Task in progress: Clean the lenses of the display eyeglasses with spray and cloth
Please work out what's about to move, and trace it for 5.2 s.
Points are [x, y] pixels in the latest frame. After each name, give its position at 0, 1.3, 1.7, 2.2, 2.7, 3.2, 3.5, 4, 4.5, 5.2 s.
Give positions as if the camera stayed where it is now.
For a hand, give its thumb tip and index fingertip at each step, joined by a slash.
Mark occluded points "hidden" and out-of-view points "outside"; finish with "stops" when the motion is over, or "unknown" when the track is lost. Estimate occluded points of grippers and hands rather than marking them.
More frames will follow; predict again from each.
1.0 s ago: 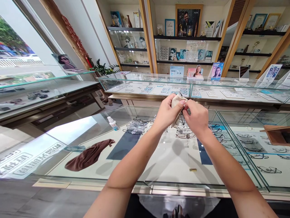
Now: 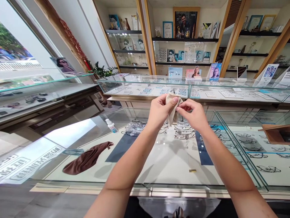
beige cleaning cloth: [173, 107] [174, 106] [174, 109] [167, 136] [179, 154] stops
black-rimmed eyeglasses: [179, 105] [181, 116] [185, 107] [192, 104] [193, 107] [191, 112] [190, 115] [183, 103] [175, 93] [184, 95]
left hand: [182, 96]/[177, 100] [184, 99]/[177, 104] [173, 90]/[170, 105] [183, 129]/[167, 131] [186, 133]/[178, 136] [188, 123]/[184, 94] [189, 124]/[185, 105] [177, 115]/[168, 93] [165, 108]/[151, 77] [175, 114]/[161, 85]
right hand: [178, 108]/[178, 110] [175, 116]/[175, 116] [182, 109]/[186, 110] [194, 101]/[196, 105] [198, 105]/[197, 109] [195, 113]/[196, 116] [195, 117]/[197, 119] [204, 100]/[205, 96] [208, 99]/[212, 97] [190, 115]/[208, 79]

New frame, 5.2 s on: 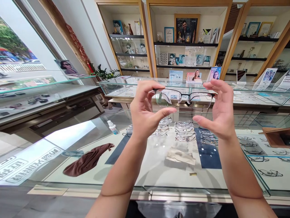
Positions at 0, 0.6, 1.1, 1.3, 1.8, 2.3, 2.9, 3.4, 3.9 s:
left hand: [177, 116]/[163, 88] [183, 109]/[168, 88] [180, 103]/[170, 87] [180, 103]/[169, 87] [179, 103]/[170, 88] [176, 103]/[169, 88] [181, 102]/[169, 88] stops
right hand: [191, 117]/[208, 83] [191, 107]/[203, 91] [193, 103]/[200, 89] [191, 102]/[198, 89] [192, 102]/[200, 90] [192, 103]/[201, 90] [194, 102]/[199, 87] [194, 101]/[201, 87] [194, 101]/[199, 87]

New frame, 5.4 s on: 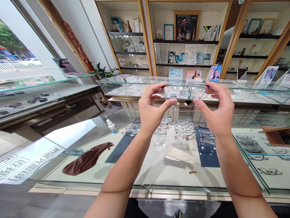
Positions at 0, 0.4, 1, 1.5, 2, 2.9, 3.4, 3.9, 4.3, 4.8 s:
black-rimmed eyeglasses: [187, 92] [186, 92] [188, 92] [183, 90] [186, 93] [184, 96] [186, 97] [191, 112] [204, 101] [206, 119]
left hand: [177, 99]/[168, 85] [180, 100]/[168, 84] [177, 101]/[169, 80] [175, 101]/[159, 78] [181, 102]/[165, 79] [178, 102]/[164, 79] [173, 100]/[169, 79] [184, 103]/[189, 109] [183, 120]/[180, 120] [181, 134]/[175, 136]
right hand: [194, 99]/[203, 83] [194, 99]/[200, 84] [195, 101]/[208, 79] [193, 102]/[204, 80] [211, 89]/[203, 86] [207, 91]/[201, 91] [208, 99]/[197, 90] [187, 110]/[185, 104] [202, 106]/[204, 107] [208, 123]/[208, 122]

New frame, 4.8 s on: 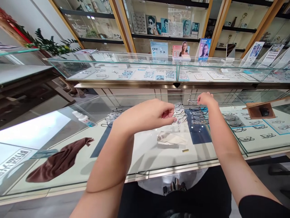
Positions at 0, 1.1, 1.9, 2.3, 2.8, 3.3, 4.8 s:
left hand: [172, 119]/[165, 121] [173, 119]/[164, 120] [167, 99]/[169, 103] [168, 98]/[169, 101] [167, 99]/[166, 101] [170, 98]/[167, 100] [181, 106]/[178, 107]
right hand: [198, 104]/[198, 104] [196, 103]/[195, 105] [173, 98]/[178, 93] [175, 97]/[178, 94] [175, 98]/[176, 95] [175, 97]/[178, 94] [184, 104]/[187, 99]

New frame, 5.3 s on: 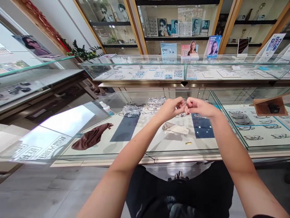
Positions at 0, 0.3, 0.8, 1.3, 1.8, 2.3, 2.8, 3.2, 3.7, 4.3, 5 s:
thin rose-gold eyeglasses: hidden [182, 113] [183, 111] [181, 103] [183, 102] stops
left hand: [184, 108]/[183, 109] [180, 114]/[180, 113] [179, 111]/[179, 113] [182, 102]/[178, 104] [179, 105]/[179, 104] [182, 106]/[183, 107] [181, 106]/[184, 107] [181, 106]/[183, 107] [180, 106]/[183, 108] stops
right hand: [186, 111]/[192, 105] [190, 109]/[193, 104] [191, 105]/[198, 102] [188, 105]/[198, 101] [186, 105]/[193, 106] [186, 106]/[191, 109] [186, 106]/[190, 110] [186, 107]/[188, 112] [184, 108]/[183, 114] [183, 109]/[180, 113] [182, 109]/[179, 113]

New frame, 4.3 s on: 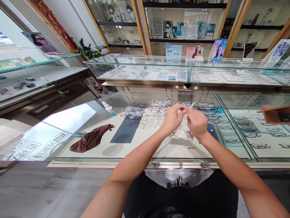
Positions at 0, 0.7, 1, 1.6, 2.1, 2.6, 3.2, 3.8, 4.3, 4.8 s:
thin rose-gold eyeglasses: [188, 107] [189, 107] [189, 106] [187, 100] [190, 101] [186, 103] [189, 107] [186, 105] [188, 107] [186, 110]
left hand: [184, 110]/[186, 111] [184, 110]/[185, 111] [186, 110]/[187, 112] [184, 105]/[186, 105] [187, 107]/[189, 106] [187, 106]/[183, 108] [191, 109]/[186, 111] [187, 106]/[183, 108] [185, 106]/[185, 107] [183, 111]/[184, 110]
right hand: [187, 113]/[185, 117] [186, 113]/[183, 117] [189, 110]/[186, 115] [191, 109]/[197, 113] [186, 109]/[188, 111] [195, 106]/[196, 109] [192, 107]/[198, 102] [188, 113]/[187, 106] [183, 113]/[182, 112] [185, 114]/[183, 118]

